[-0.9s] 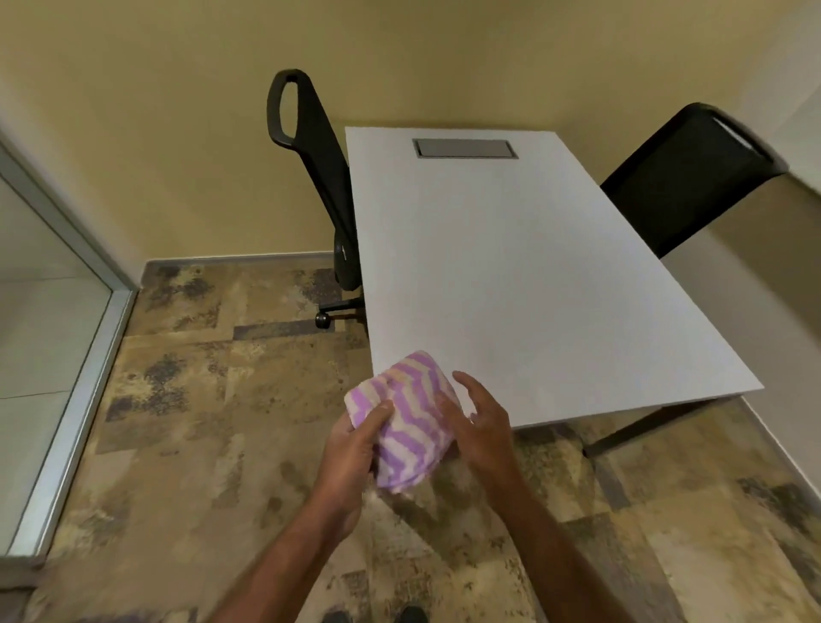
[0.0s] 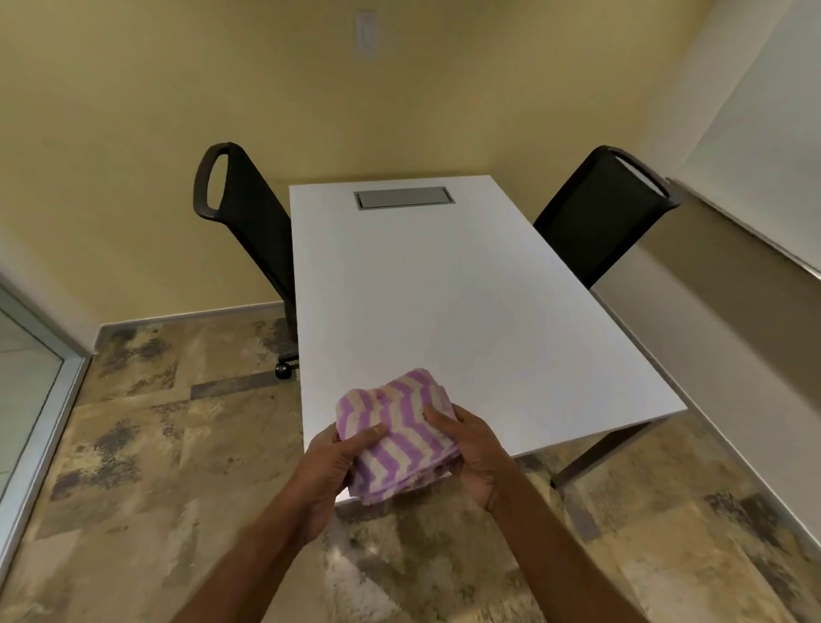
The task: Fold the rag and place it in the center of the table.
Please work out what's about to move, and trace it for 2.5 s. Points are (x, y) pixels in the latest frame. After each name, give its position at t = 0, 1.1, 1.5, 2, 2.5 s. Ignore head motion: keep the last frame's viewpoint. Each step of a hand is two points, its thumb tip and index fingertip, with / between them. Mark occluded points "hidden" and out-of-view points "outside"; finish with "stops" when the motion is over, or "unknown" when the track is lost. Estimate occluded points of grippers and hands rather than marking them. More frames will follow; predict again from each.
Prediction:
purple and cream zigzag rag: (398, 434) (455, 310) (467, 267) (456, 240) (443, 237)
left hand: (384, 427)/(380, 421) (440, 311)/(428, 300) (453, 270)/(443, 266) (442, 246)/(434, 243) (434, 246)/(416, 238)
right hand: (424, 411)/(421, 409) (481, 311)/(482, 304) (488, 266)/(489, 261) (476, 240)/(475, 235) (461, 235)/(464, 231)

